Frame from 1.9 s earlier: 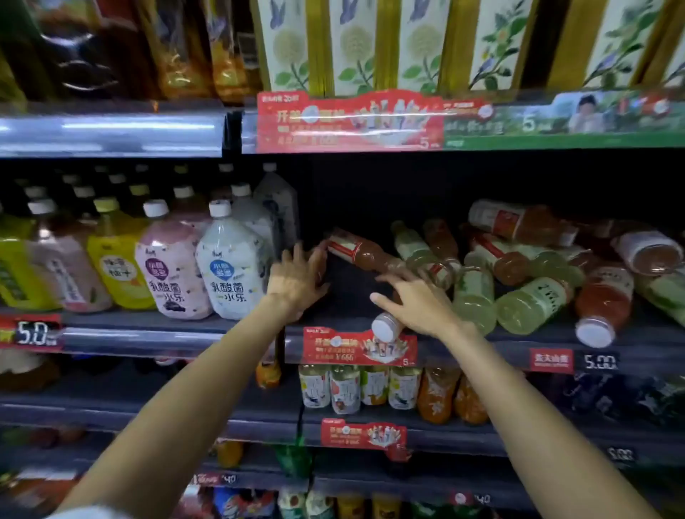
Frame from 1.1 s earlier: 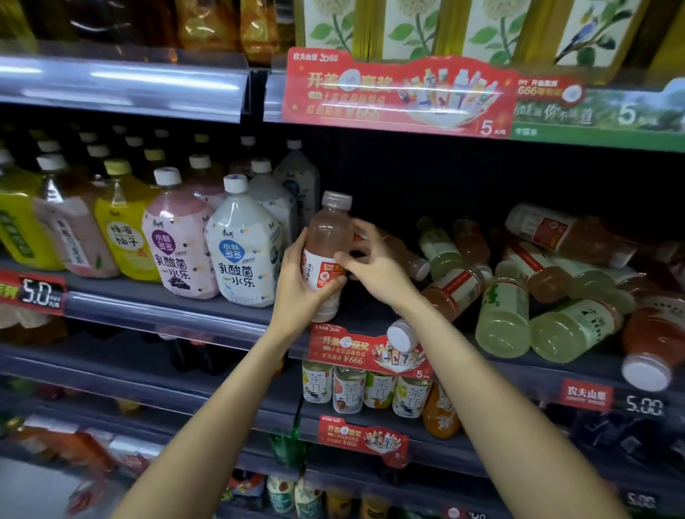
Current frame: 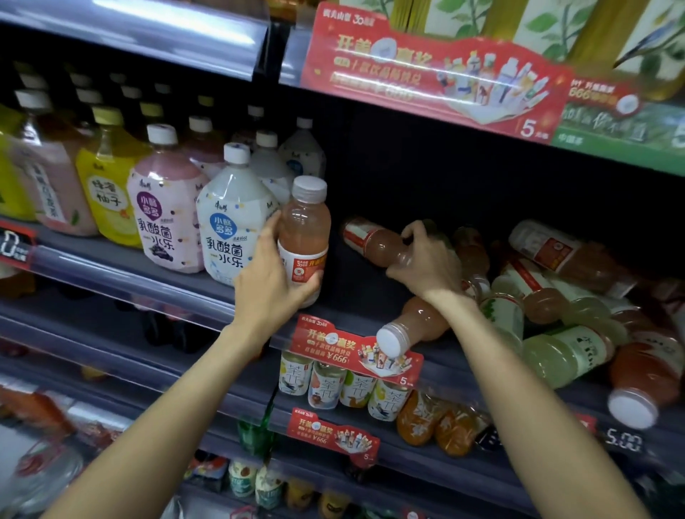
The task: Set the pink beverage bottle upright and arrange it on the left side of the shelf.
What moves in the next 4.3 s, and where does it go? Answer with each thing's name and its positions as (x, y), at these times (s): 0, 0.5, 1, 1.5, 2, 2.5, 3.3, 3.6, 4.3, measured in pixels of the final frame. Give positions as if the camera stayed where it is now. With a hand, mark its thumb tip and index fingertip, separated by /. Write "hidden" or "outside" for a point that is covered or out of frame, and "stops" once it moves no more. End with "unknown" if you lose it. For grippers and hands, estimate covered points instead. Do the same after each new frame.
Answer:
pink C100 bottle: (377, 243) (354, 247) (359, 227) (335, 211) stops
pink C100 bottle: (430, 316) (430, 316) (430, 316) (430, 316) (430, 317) (426, 263) (386, 222) (396, 215) (396, 215)
green C100 bottle: (444, 254) (444, 254) (444, 254) (444, 254) (444, 254) (444, 254) (444, 254) (444, 254) (423, 284)
left hand: (319, 272)/(276, 213) (321, 270)/(277, 211) (323, 269)/(278, 212) (321, 270)/(274, 217) (422, 340)/(412, 295) (429, 242)/(408, 201) (387, 250)/(377, 212) (399, 262)/(399, 234) (455, 289)/(415, 260)
right hand: (392, 266)/(406, 233) (354, 208)/(380, 185) (338, 235)/(378, 206) (364, 240)/(378, 200) (443, 337)/(423, 271) (405, 291)/(434, 251) (418, 260)/(425, 230) (421, 271)/(428, 250) (458, 304)/(463, 286)

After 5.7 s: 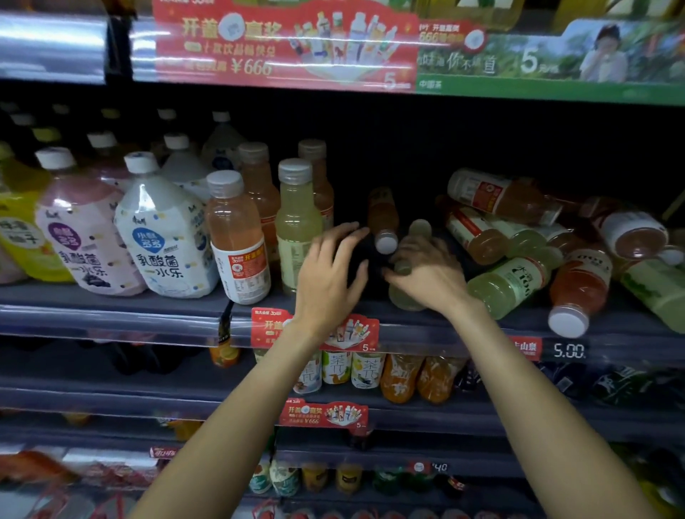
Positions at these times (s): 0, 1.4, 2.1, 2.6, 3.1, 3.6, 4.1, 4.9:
pink C100 bottle: (383, 218) (408, 207) (368, 198) (371, 189) stops
green C100 bottle: (411, 273) (474, 244) (474, 244) (436, 233) (367, 233) (356, 233) stops
green C100 bottle: (512, 285) (512, 285) (512, 285) (512, 285) (512, 285) (512, 285) (515, 282) (440, 230)
left hand: (362, 257)/(358, 228) (396, 173)/(371, 151) (370, 240)/(366, 200) (416, 237)/(402, 217) (372, 255)/(339, 214) (453, 292)/(451, 258) (530, 297)/(497, 271) (428, 273)/(409, 225)
right hand: (384, 270)/(391, 255) (376, 234)/(412, 187) (399, 250)/(435, 198) (401, 256)/(458, 222) (362, 272)/(389, 222) (500, 287)/(497, 276) (566, 296)/(553, 285) (418, 253)/(442, 218)

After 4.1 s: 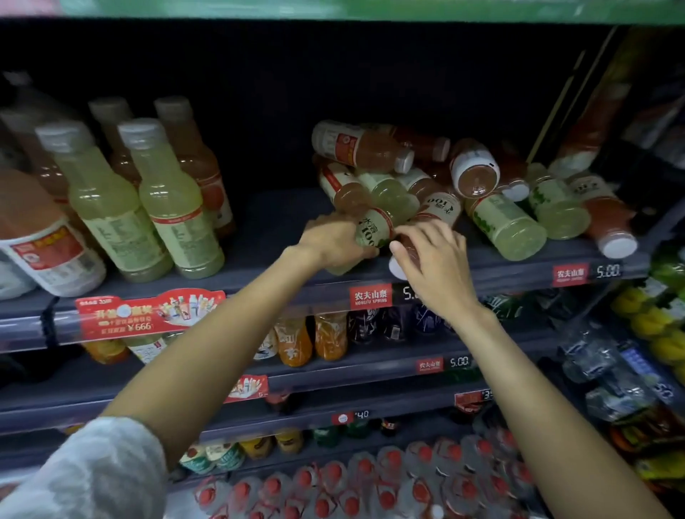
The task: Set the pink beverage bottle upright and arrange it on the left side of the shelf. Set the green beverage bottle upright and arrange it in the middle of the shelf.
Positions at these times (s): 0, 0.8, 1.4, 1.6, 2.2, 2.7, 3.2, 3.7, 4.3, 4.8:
green C100 bottle: (174, 203) (174, 203) (170, 200) (164, 202) (157, 209) stops
green C100 bottle: (366, 233) (268, 189) (212, 183) (203, 178) (183, 175) stops
wide pink drink bottle with red and white label: (361, 147) (361, 147) (361, 147) (361, 147) (361, 147) (361, 147) (329, 178) (267, 182) (265, 179) (256, 169)
left hand: (379, 246)/(354, 225) (270, 236)/(235, 187) (193, 226)/(138, 176) (189, 230)/(127, 175) (281, 219)/(268, 187) (349, 193)/(345, 161) (327, 198)/(314, 148) (292, 208)/(252, 166) (289, 182)/(238, 155) (265, 200)/(276, 179)
right hand: (396, 241)/(397, 231) (250, 216)/(280, 176) (216, 208)/(236, 174) (208, 202)/(224, 166) (313, 180)/(305, 160) (388, 165)/(389, 143) (360, 195)/(351, 167) (275, 184)/(275, 131) (307, 204)/(295, 171) (300, 215)/(311, 180)

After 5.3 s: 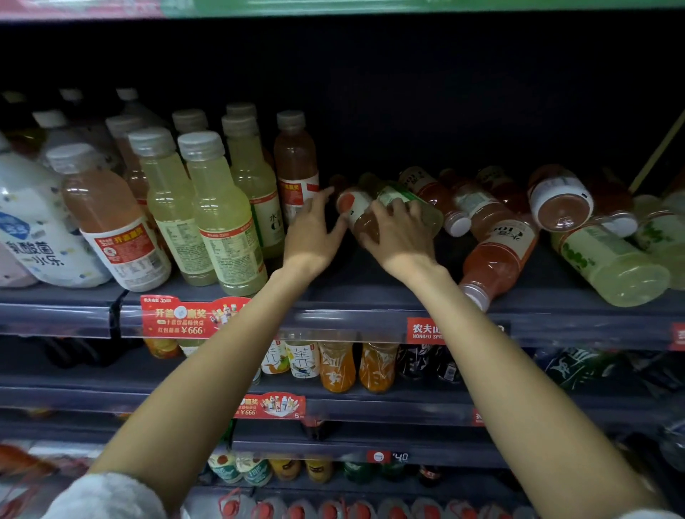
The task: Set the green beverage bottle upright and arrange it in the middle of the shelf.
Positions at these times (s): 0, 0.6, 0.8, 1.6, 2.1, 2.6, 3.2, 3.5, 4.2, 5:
pink C100 bottle: (358, 211) (352, 236) (343, 211) (291, 185) (303, 165) stops
green C100 bottle: (407, 207) (407, 207) (407, 207) (379, 201) (371, 242) (378, 208) (285, 212) (278, 208) stops
red C100 bottle: (498, 258) (498, 258) (498, 258) (498, 258) (498, 258) (498, 258) (498, 258) (498, 258) (487, 255) (345, 209)
red C100 bottle: (433, 199) (433, 199) (433, 199) (433, 199) (433, 199) (433, 199) (433, 199) (433, 199) (433, 199) (403, 210)
left hand: (347, 210)/(331, 183) (358, 226)/(335, 202) (357, 232)/(322, 188) (301, 232)/(301, 179) (375, 221)/(354, 194) (382, 217)/(362, 184) (299, 244)/(275, 199) (322, 245)/(314, 217) (470, 274)/(452, 231) (367, 217)/(317, 168)
right hand: (362, 233)/(372, 205) (386, 230)/(390, 219) (375, 225)/(385, 212) (388, 222)/(392, 197) (377, 225)/(397, 209) (371, 241)/(404, 201) (301, 262)/(318, 204) (380, 264)/(364, 240) (495, 275)/(496, 222) (368, 241)/(362, 221)

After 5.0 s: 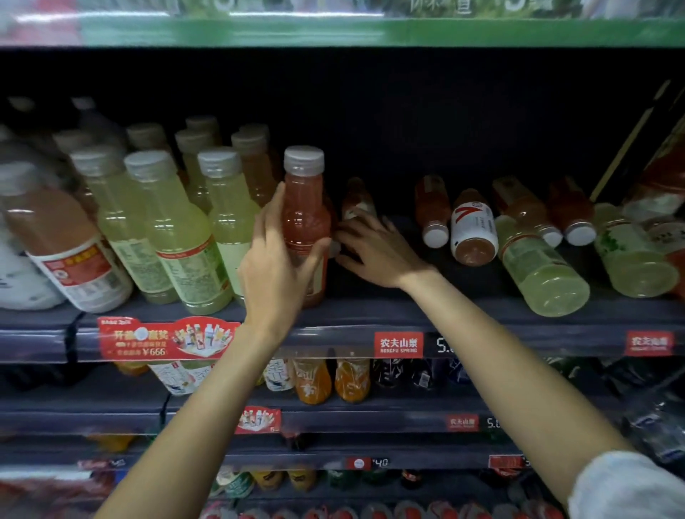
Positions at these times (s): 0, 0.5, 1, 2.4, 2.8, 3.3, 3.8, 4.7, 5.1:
red C100 bottle: (306, 227) (304, 224) (320, 218) (328, 207) (310, 203) (314, 198) stops
red C100 bottle: (365, 224) (350, 231) (367, 229) (300, 133) stops
pink C100 bottle: (359, 205) (359, 205) (359, 205) (359, 205) (359, 205) (397, 235) (407, 260) (295, 229) (299, 230)
left hand: (329, 234)/(277, 186) (331, 247)/(275, 188) (344, 252)/(306, 185) (336, 200)/(307, 173) (325, 239)/(303, 197) (377, 238)/(362, 215) (412, 247)/(386, 221) (310, 258)/(276, 226) (422, 249)/(422, 221)
right hand: (337, 254)/(331, 233) (366, 248)/(367, 225) (372, 257)/(392, 242) (345, 248)/(356, 204) (334, 249)/(337, 205) (396, 254)/(411, 220) (411, 244)/(416, 226) (341, 265)/(347, 223) (453, 252)/(459, 223)

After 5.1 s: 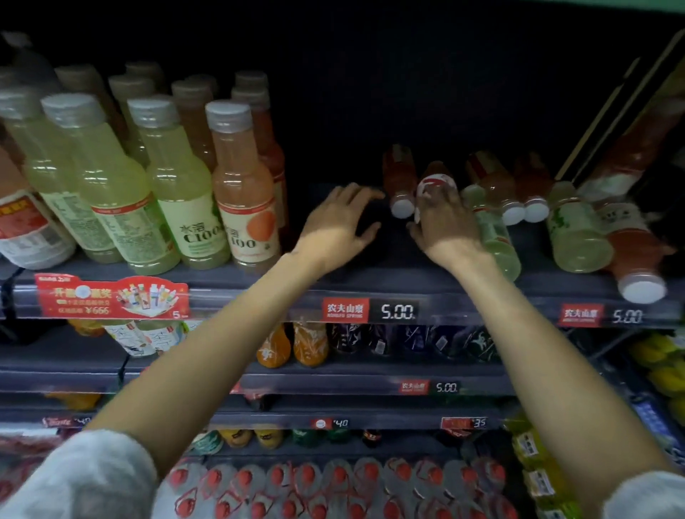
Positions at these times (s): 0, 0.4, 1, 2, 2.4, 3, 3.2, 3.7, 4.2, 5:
red C100 bottle: (399, 180) (407, 177) (388, 177) (330, 138) stops
wide pink drink bottle with white label: (436, 190) (436, 190) (436, 190) (436, 190) (400, 202) (414, 214) (410, 219) (342, 192) (326, 175) (327, 178)
green C100 bottle: (492, 233) (492, 233) (492, 233) (492, 233) (492, 233) (492, 233) (492, 233) (492, 233) (492, 233) (439, 185)
left hand: (375, 218)/(378, 189) (396, 213)/(410, 192) (391, 125)/(363, 121) (261, 198)/(214, 164) (371, 202)/(356, 176) (439, 213)/(401, 196) (424, 221)/(396, 187) (360, 224)/(309, 171) (336, 216)/(332, 162) (447, 205)/(415, 171)
right hand: (410, 223)/(419, 194) (437, 220)/(435, 192) (371, 212)/(394, 149) (326, 198)/(335, 147) (388, 223)/(386, 192) (474, 227)/(473, 220) (446, 216)/(442, 203) (349, 224)/(374, 160) (389, 207)/(381, 180) (431, 230)/(458, 189)

